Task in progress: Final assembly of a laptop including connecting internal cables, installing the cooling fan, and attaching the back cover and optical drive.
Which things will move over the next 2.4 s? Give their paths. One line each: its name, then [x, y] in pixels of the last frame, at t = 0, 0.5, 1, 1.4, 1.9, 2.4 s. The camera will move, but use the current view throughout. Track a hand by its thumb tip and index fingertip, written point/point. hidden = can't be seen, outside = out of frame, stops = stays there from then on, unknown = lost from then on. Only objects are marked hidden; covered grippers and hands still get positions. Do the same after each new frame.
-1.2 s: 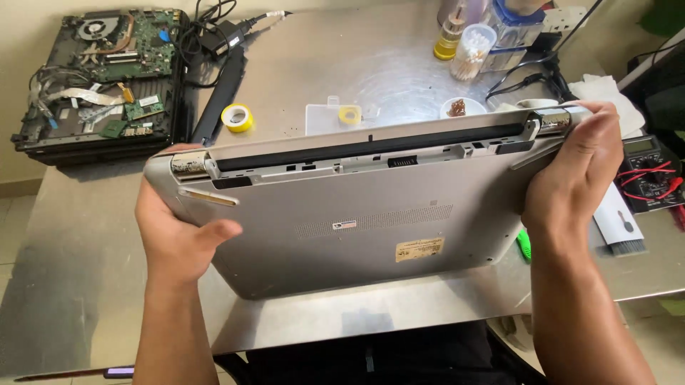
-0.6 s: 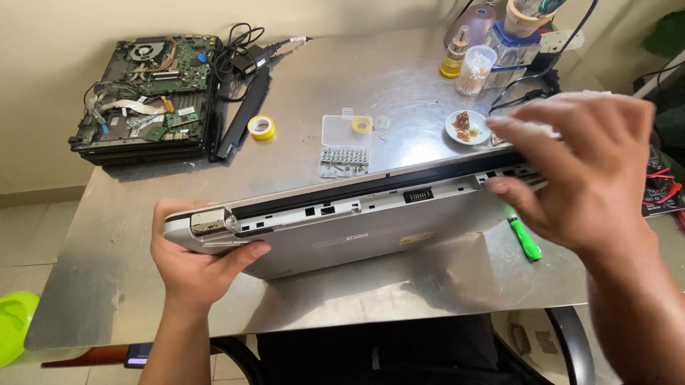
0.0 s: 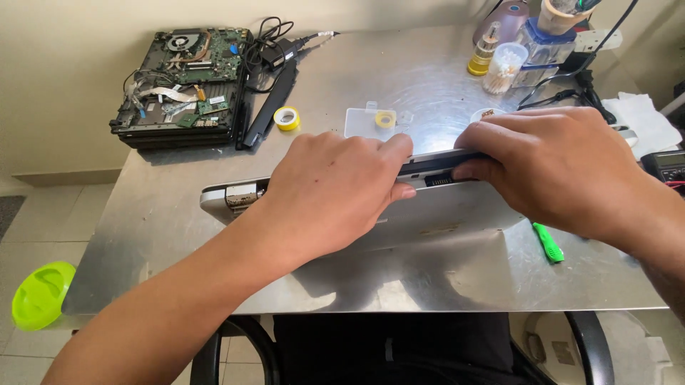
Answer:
silver HP laptop: [394, 210] [411, 212] [402, 298] [376, 334] [352, 296] [390, 294]
left hand: [408, 189]/[376, 169] [406, 225]/[385, 191] [379, 331]/[383, 326] outside outside/[229, 364] [309, 379]/[300, 325]
right hand: [461, 163]/[472, 150] [552, 222]/[547, 148] [627, 288]/[523, 245] [428, 254]/[405, 236] [449, 337]/[439, 272] [409, 374]/[433, 326]

